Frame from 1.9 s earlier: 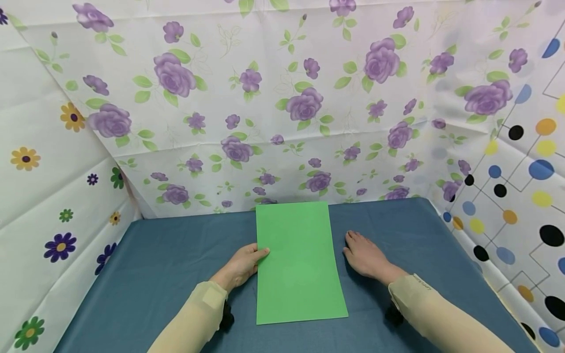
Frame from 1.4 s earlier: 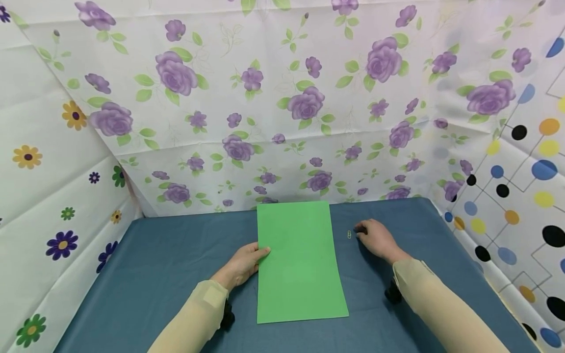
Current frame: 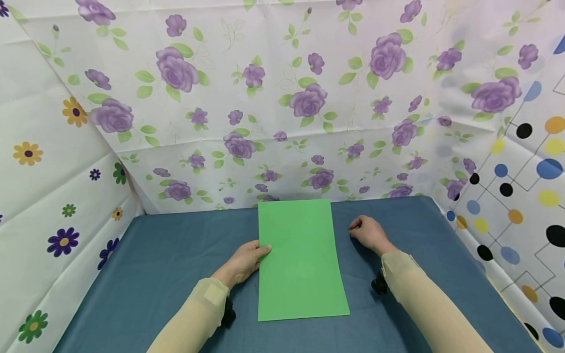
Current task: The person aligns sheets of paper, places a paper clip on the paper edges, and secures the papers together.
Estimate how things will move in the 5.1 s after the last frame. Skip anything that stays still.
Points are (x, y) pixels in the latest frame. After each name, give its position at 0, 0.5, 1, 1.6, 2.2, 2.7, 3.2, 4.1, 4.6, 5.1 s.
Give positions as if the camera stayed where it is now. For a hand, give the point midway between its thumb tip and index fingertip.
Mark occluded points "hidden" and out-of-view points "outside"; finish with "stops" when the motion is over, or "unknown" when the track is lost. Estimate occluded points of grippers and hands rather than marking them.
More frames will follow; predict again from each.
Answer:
small paper clip: (350, 233) (351, 234) (353, 234) (353, 235) (353, 231) (355, 222) (350, 211) (326, 193) (308, 190) (294, 185)
right hand: (345, 229) (346, 229) (350, 232) (350, 234) (349, 230) (351, 218) (346, 204) (325, 188) (305, 184) (292, 180)

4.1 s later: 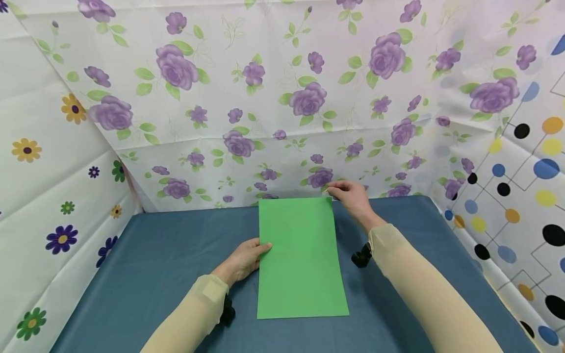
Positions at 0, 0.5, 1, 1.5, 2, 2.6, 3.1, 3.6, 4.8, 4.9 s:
small paper clip: (325, 192) (307, 188) (294, 183) (283, 180) (274, 185) (270, 187) stops
right hand: (324, 187) (305, 183) (291, 179) (280, 177) (270, 180) (267, 183) (266, 186) (266, 187) (274, 191) (274, 192)

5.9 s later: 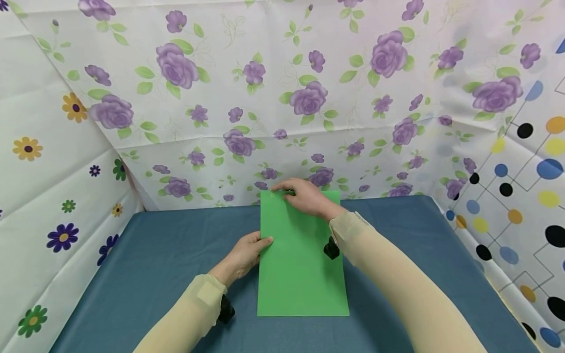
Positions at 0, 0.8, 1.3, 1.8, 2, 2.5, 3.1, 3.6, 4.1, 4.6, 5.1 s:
left hand: (272, 235) (270, 237) (269, 236) (267, 235) (266, 235) (265, 236) (266, 236) (265, 240) (264, 251) (262, 248) (259, 245)
right hand: (274, 193) (294, 181) (329, 192) (328, 220) (324, 233) (320, 240) stops

